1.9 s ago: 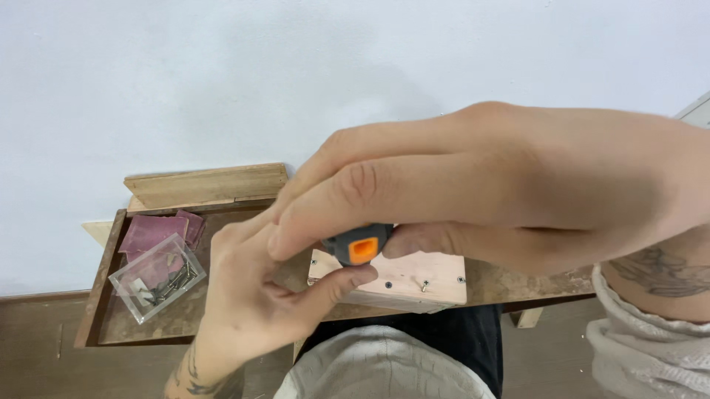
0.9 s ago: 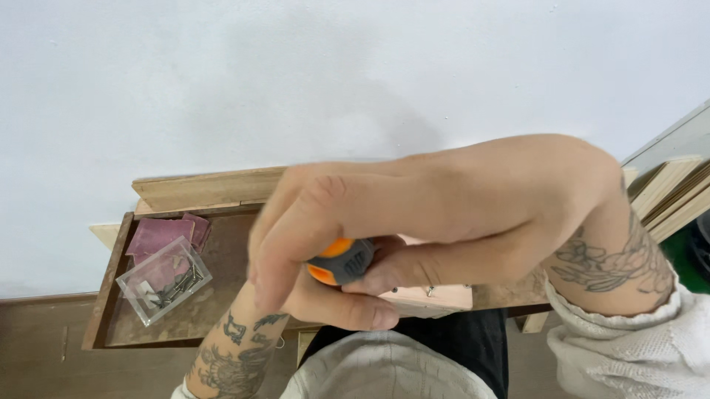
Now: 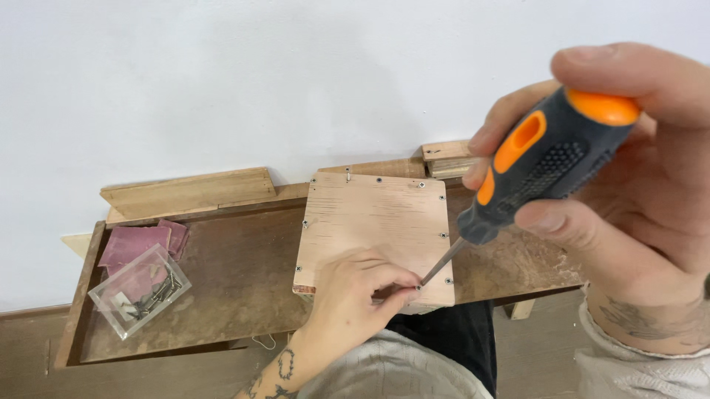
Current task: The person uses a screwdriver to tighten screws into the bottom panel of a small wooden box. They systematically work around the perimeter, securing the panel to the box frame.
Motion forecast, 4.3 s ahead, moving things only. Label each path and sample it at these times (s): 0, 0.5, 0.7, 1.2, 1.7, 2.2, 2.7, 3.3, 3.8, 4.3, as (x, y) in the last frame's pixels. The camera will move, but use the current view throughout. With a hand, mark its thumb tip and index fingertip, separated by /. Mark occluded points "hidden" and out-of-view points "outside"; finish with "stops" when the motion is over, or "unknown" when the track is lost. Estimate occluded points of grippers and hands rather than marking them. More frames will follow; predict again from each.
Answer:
black and orange screwdriver: (516, 188) (514, 196) (510, 206) (486, 218) (479, 209) (453, 225) (461, 221) (485, 231) (552, 295) (505, 214)
small metal screw: (418, 286) (415, 290) (414, 290) (414, 289) (416, 290) (416, 295) (423, 306) (424, 313) hidden hidden
left hand: (418, 286)/(416, 287) (411, 290)/(409, 292) (411, 290)/(409, 292) (413, 291)/(409, 291) (402, 279)/(412, 293) (405, 286)/(431, 280) (431, 265)/(463, 203) (450, 224)/(513, 221) (603, 282)/(580, 259) (525, 248)/(498, 226)
right hand: (527, 216)/(553, 87) (529, 219)/(572, 85) (484, 235)/(575, 93) (483, 243)/(532, 138) (495, 216)/(492, 130) (475, 206)/(473, 169) (547, 185)/(482, 125) (555, 195)/(472, 166) (564, 389)/(474, 304) (523, 172)/(459, 227)

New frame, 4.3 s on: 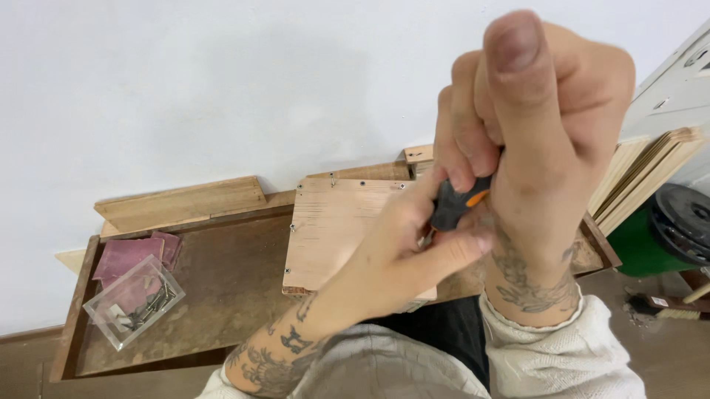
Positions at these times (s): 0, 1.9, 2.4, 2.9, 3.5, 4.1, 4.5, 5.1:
black and orange screwdriver: (458, 202) (455, 230) (448, 225) (427, 250) hidden hidden hidden (434, 168)
left hand: (487, 235)/(463, 217) (441, 293)/(428, 275) (474, 292)/(443, 197) (454, 285)/(431, 255) (405, 256)/(457, 253) (458, 311)/(465, 281) unknown

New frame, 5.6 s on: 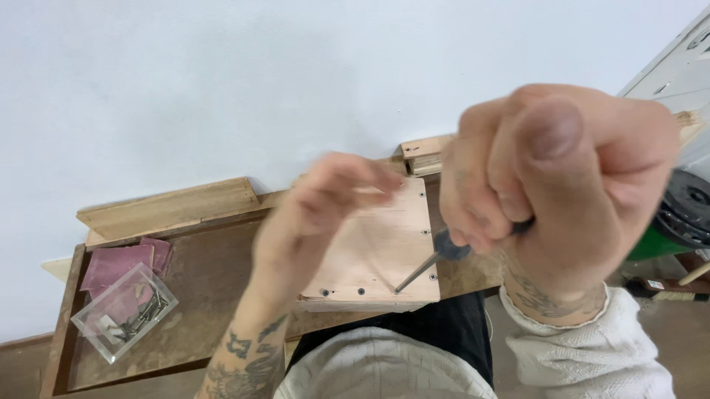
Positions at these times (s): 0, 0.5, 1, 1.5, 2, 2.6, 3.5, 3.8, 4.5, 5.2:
black and orange screwdriver: (460, 242) (472, 171) (480, 120) (459, 130) (466, 104) (416, 71) (455, 91) (447, 89) (416, 70) (421, 68)
left hand: (331, 211)/(372, 199) (237, 185)/(236, 163) (305, 172)/(302, 225) (394, 188)/(407, 161) (405, 182)/(411, 182) (404, 182)/(393, 189) (381, 176)/(400, 181) (377, 178)/(401, 183) (405, 180)/(412, 179) (401, 179)/(408, 179)

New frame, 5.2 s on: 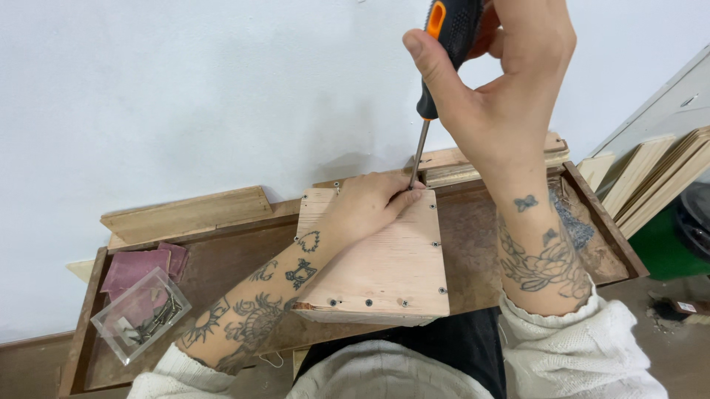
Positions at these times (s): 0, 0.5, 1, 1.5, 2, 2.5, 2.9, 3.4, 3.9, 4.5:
black and orange screwdriver: (434, 83) (448, 90) (440, 85) (423, 81) (436, 86) (468, 90) (427, 87) (431, 82) (407, 92) (435, 87)
left hand: (414, 190)/(421, 190) (419, 187)/(400, 205) (419, 183)/(398, 203) (417, 180)/(392, 209) (418, 181)/(394, 209) (421, 183)/(398, 208) (418, 181)/(398, 205) (417, 180)/(402, 202) (417, 183)/(391, 208) (416, 183)/(398, 205)
right hand: (411, 28)/(446, 5) (450, 18)/(472, 15) (451, 20)/(455, 6) (428, 16)/outside (466, 17)/outside outside/(535, 17) outside/(413, 23) outside/(433, 42) (403, 28)/(393, 18) (411, 25)/(444, 29)

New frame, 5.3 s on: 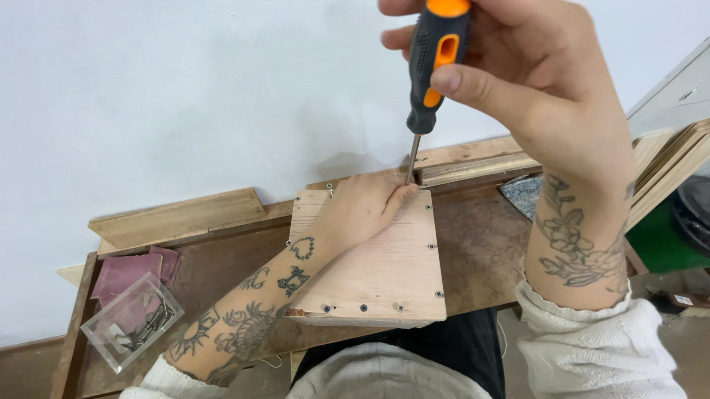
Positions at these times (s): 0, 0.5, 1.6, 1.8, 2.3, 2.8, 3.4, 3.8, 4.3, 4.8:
black and orange screwdriver: (427, 94) (435, 96) (442, 99) (439, 96) (453, 91) (439, 110) (439, 105) (431, 106) (393, 118) (411, 99)
left hand: (413, 184)/(401, 203) (411, 186)/(401, 204) (411, 187)/(397, 204) (412, 187)/(399, 203) (413, 189)/(405, 201) (415, 188)/(405, 202) (412, 189)/(397, 205) (413, 189)/(399, 206) (412, 191)/(410, 198) (412, 190)/(412, 194)
right hand: (435, 69)/(428, 5) (403, 66)/(440, 29) (416, 70)/(443, 11) (412, 80)/(450, 9) (436, 49)/(451, 12) (422, 92)/(428, 16) (384, 81)/(425, 17) (369, 88)/(414, 30) (354, 111)/(352, 43) (401, 86)/(403, 27)

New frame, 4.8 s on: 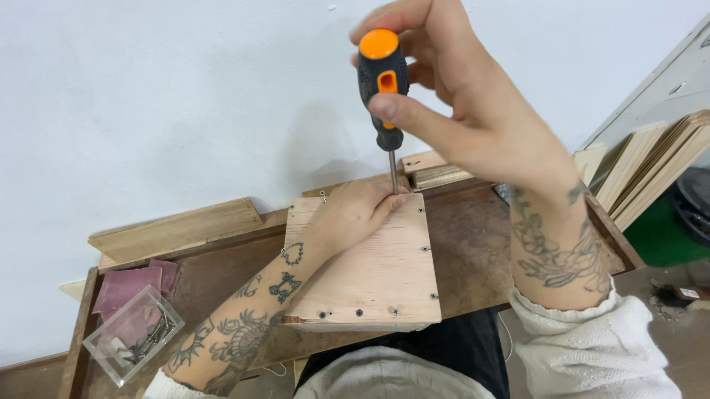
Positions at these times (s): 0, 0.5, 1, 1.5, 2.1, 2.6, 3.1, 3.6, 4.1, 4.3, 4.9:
black and orange screwdriver: (386, 109) (396, 113) (401, 110) (411, 113) (416, 111) (459, 91) (336, 99) (336, 96) (332, 79) (318, 90) (292, 92)
small metal screw: (323, 196) (323, 196) (323, 196) (323, 196) (323, 196) (323, 196) (317, 202) (292, 202) stops
left hand: (404, 194)/(405, 198) (406, 195)/(405, 200) (402, 196)/(408, 197) (404, 198)/(408, 199) (403, 197)/(400, 206) (320, 188)/(327, 164) (327, 209)/(329, 191) (332, 203)/(333, 196) (331, 201)/(329, 202) (331, 202)/(333, 198) (331, 201)/(332, 197)
right hand: (377, 97)/(373, 41) (376, 89)/(366, 48) (384, 96)/(364, 45) (375, 84)/(379, 49) (404, 96)/(399, 41) (472, 48)/outside (337, 64)/(351, 4) (339, 57)/(354, 6) (321, 26)/(340, 12) (305, 48)/(320, 13) (246, 60)/(274, 34)

